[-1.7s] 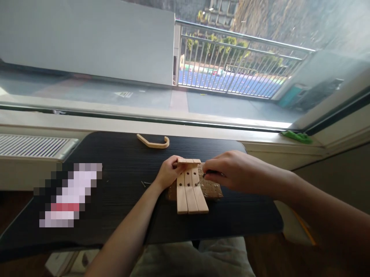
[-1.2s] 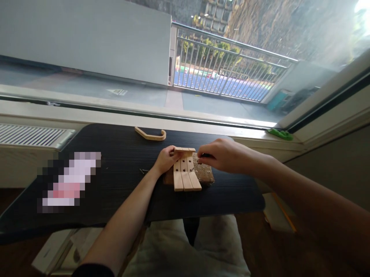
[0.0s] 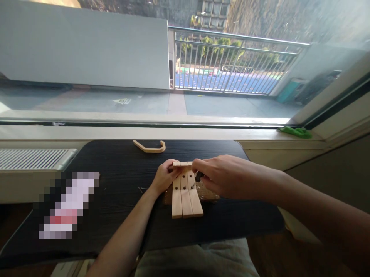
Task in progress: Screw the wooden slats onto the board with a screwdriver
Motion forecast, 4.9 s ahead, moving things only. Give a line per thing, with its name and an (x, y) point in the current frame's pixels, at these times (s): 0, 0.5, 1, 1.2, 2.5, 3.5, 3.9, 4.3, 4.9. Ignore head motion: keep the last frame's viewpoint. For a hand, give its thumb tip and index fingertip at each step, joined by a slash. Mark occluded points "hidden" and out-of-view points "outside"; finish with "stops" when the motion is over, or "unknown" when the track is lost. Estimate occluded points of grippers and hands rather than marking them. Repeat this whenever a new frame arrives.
right hand: (204, 178)/(201, 177) (203, 179)/(203, 178) (203, 182)/(205, 181) (204, 182)/(201, 184) (203, 177)/(201, 179) (203, 181)/(202, 180) (204, 179)/(201, 181) (200, 180)/(194, 179) (202, 180)/(204, 182)

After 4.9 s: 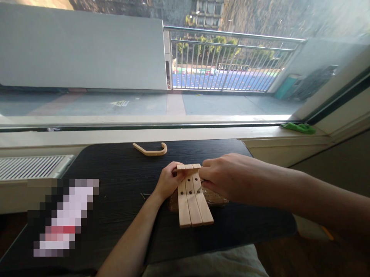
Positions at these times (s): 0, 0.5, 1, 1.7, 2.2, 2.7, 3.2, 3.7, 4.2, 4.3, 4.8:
right hand: (210, 185)/(212, 187) (205, 185)/(200, 182) (211, 186)/(206, 182) (208, 187)/(201, 182) (203, 185)/(196, 178) (204, 186)/(200, 181) (208, 187)/(204, 183) (209, 185)/(207, 184) (209, 187)/(205, 185) stops

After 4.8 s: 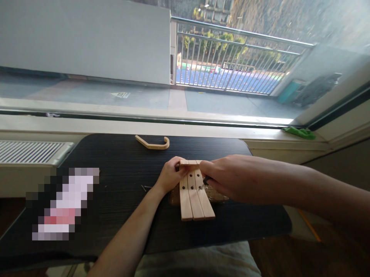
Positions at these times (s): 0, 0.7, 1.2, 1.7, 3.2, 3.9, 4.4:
right hand: (214, 184)/(209, 181) (213, 182)/(213, 186) (211, 182)/(198, 178) (210, 180)/(200, 175) (203, 177)/(207, 173) (209, 182)/(203, 180) (215, 182)/(205, 186)

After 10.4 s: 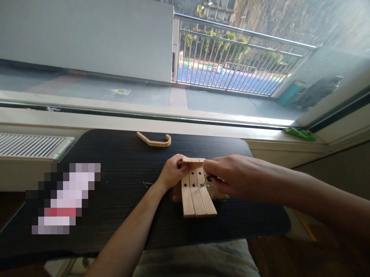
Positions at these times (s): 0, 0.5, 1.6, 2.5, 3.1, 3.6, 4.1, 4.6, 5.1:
right hand: (217, 180)/(218, 184) (215, 179)/(212, 181) (217, 176)/(217, 177) (215, 176)/(219, 180) (210, 179)/(213, 179) (215, 179)/(214, 181) (210, 174)/(217, 177) (214, 177)/(214, 177) (215, 177)/(216, 176)

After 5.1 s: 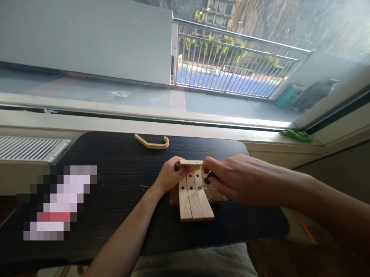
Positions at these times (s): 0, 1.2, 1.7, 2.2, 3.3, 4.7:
small black-handled screwdriver: (208, 179) (206, 180) (207, 181) (212, 176) (214, 172) (212, 173)
right hand: (212, 180)/(213, 179) (207, 175)/(214, 175) (210, 186)/(200, 180) (210, 178)/(206, 180) (214, 176)/(206, 165) (215, 177)/(208, 166)

